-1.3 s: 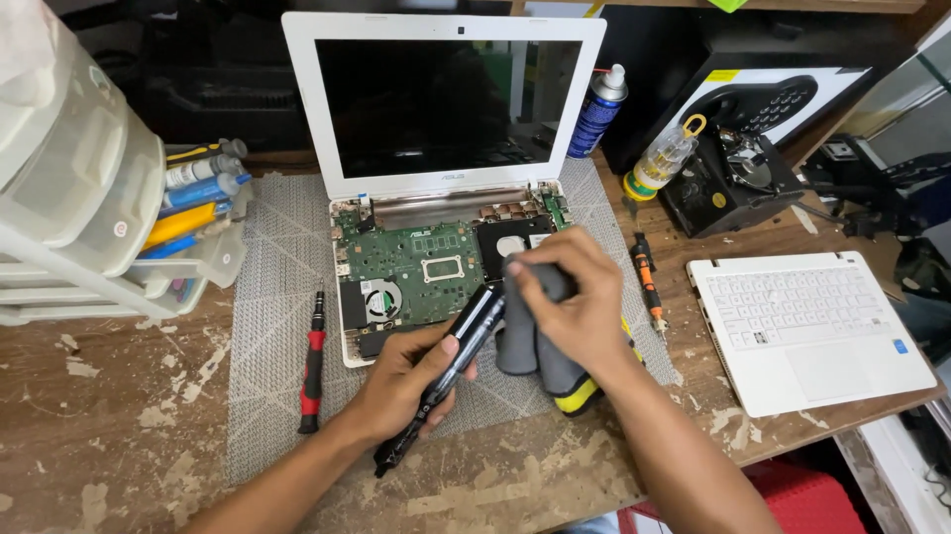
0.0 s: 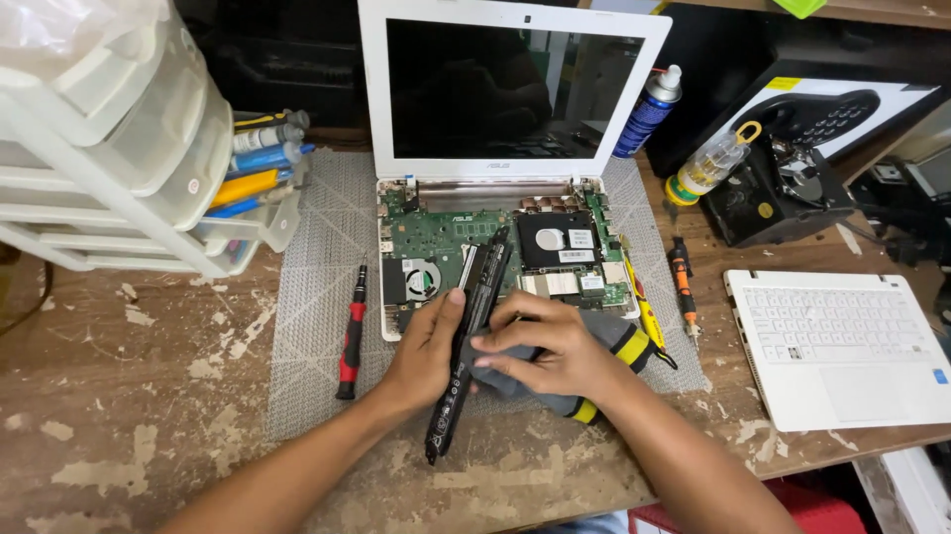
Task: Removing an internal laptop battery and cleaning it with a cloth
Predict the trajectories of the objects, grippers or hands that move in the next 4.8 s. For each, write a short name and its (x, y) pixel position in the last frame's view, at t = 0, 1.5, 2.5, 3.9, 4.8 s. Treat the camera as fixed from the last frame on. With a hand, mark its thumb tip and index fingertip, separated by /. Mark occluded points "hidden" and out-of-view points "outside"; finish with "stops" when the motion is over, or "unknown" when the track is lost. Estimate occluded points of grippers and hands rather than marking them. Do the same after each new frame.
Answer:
gray cloth with yellow stripe: (572, 360) (550, 360) (532, 361) (562, 370) (566, 361)
left hand: (459, 288)/(484, 333) (455, 291)/(482, 338) (460, 307)/(479, 257) (493, 366)/(490, 254) (498, 356)/(472, 247)
right hand: (476, 357)/(477, 352) (492, 278)/(496, 283) (480, 288)/(468, 281) (494, 303)/(494, 294) (535, 277)/(539, 268)

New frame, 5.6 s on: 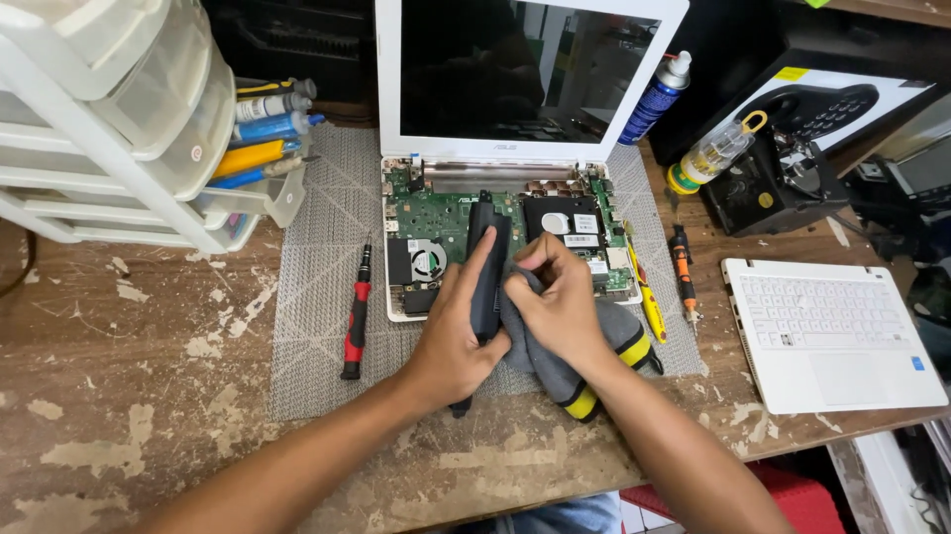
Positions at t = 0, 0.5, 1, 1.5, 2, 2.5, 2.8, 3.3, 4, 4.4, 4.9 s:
black laptop battery: (478, 303) (475, 312) (469, 315) (468, 305) (460, 312) (459, 324) (450, 313) (421, 288) (391, 272) (405, 285) (455, 322)
gray cloth with yellow stripe: (572, 350) (563, 342) (563, 353) (559, 355) (568, 363) (553, 355) (560, 362) stops
left hand: (502, 332)/(489, 227) (501, 334)/(486, 233) (464, 291)/(482, 239) (463, 274)/(476, 218) (457, 271)/(467, 226) (456, 272)/(498, 264) (433, 262)/(485, 261) (411, 241)/(428, 257) (356, 222)/(383, 231) (357, 226)/(415, 201) (446, 265)/(474, 264)
right hand: (518, 277)/(524, 272) (507, 268)/(520, 261) (484, 310)/(496, 300) (488, 294)/(506, 294) (478, 350)/(492, 339) (474, 291)/(484, 283) (454, 331)/(458, 327) (440, 336)/(463, 335) (445, 364)/(458, 356) (455, 379)/(455, 371) (463, 324)/(467, 322)

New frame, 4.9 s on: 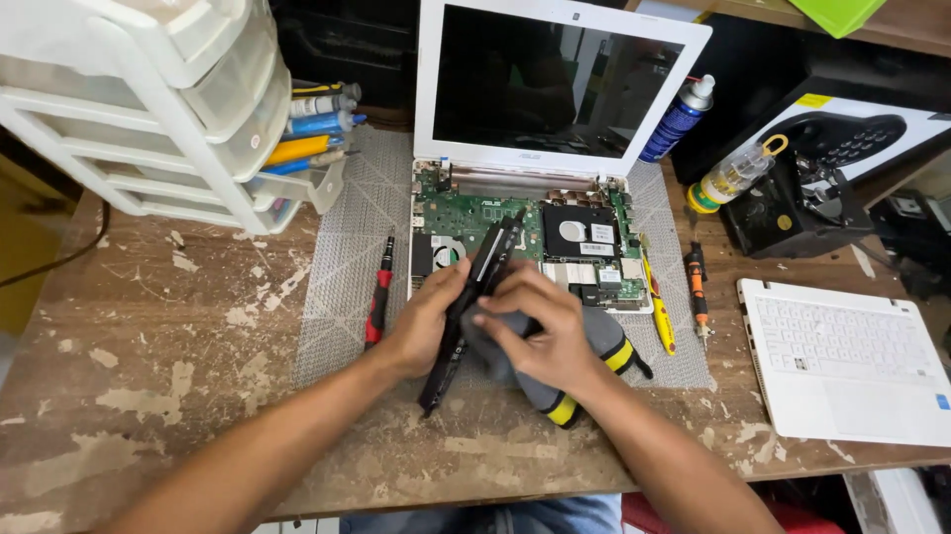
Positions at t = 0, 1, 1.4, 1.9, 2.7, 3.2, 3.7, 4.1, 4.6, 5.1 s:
black laptop battery: (470, 314) (468, 341) (470, 333) (467, 335) (474, 337) (475, 339) (477, 320) (471, 319) (469, 320) (462, 332)
gray cloth with yellow stripe: (562, 357) (572, 345) (567, 353) (575, 338) (576, 349) (572, 341) (561, 353) (559, 355) (556, 356) (564, 342)
left hand: (465, 260)/(492, 262) (492, 268)/(495, 308) (486, 265)/(494, 286) (483, 269)/(505, 301) (479, 267)/(495, 303) (480, 267)/(501, 306) (465, 259)/(491, 286) (461, 261)/(484, 275) (473, 264)/(484, 296) (486, 260)/(488, 304)
right hand: (477, 315)/(481, 313) (505, 283)/(500, 276) (484, 317)/(481, 311) (549, 256)/(548, 250) (526, 277)/(533, 274) (534, 261)/(534, 253) (478, 311)/(477, 309) (455, 347)/(452, 348) (478, 308)/(477, 305) (527, 266)/(518, 261)

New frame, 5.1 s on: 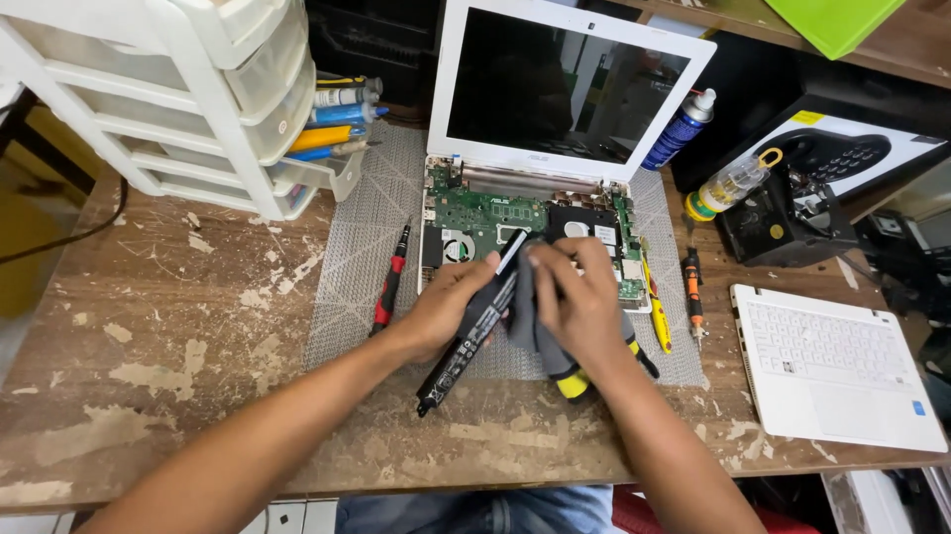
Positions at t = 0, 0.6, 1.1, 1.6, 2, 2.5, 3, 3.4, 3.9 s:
black laptop battery: (474, 320) (474, 309) (450, 271) (471, 300) (450, 273) (418, 248) (413, 249) (432, 255) (476, 301)
gray cloth with yellow stripe: (572, 332) (565, 350) (564, 354) (568, 353) (558, 353) stops
left hand: (500, 251)/(500, 294) (464, 246)/(467, 291) (411, 229)/(441, 258) (451, 255)/(479, 275) (419, 235)/(447, 255) (369, 216)/(404, 230) (364, 215)/(403, 225) (380, 214)/(426, 230) (454, 253)/(463, 241)
right hand: (540, 258)/(531, 253) (485, 321)/(480, 316) (461, 368)/(462, 367) (483, 309)/(476, 308) (461, 344)/(462, 351) (469, 361)/(467, 364) (466, 351)/(468, 348) (493, 359)/(495, 352) (484, 297)/(481, 294)

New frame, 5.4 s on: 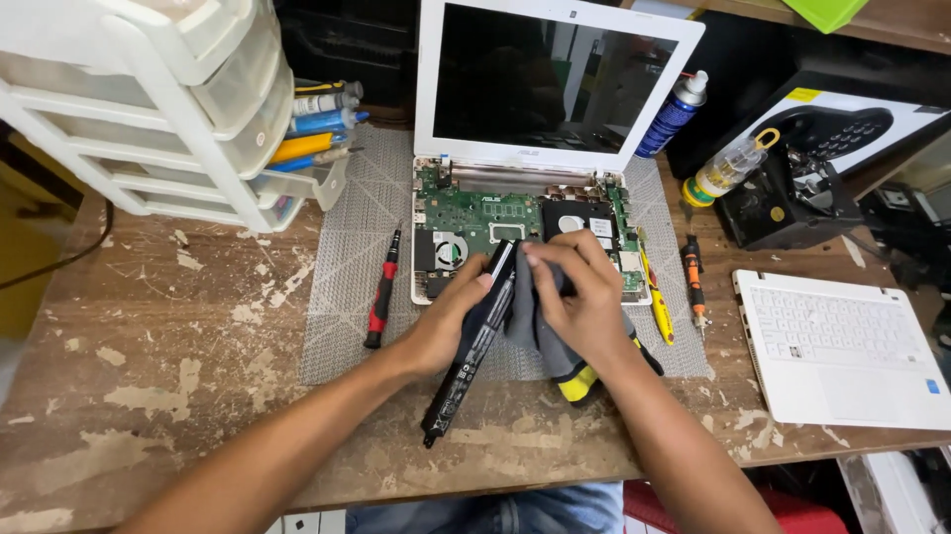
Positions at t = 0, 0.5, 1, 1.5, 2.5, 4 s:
black laptop battery: (471, 341) (473, 334) (469, 340) (471, 337) (448, 285) (476, 280)
gray cloth with yellow stripe: (569, 334) (570, 338) (570, 337) (569, 335) (558, 348) (572, 306)
left hand: (498, 276)/(517, 274) (479, 258)/(508, 255) (483, 280)/(514, 281) (490, 275)/(518, 273) (415, 231)/(441, 216) (472, 273)/(456, 227)
right hand: (534, 256)/(522, 248) (526, 265)/(522, 259) (525, 260)/(523, 249) (530, 251)/(527, 241) (458, 380)/(461, 382) (603, 222)/(603, 214)

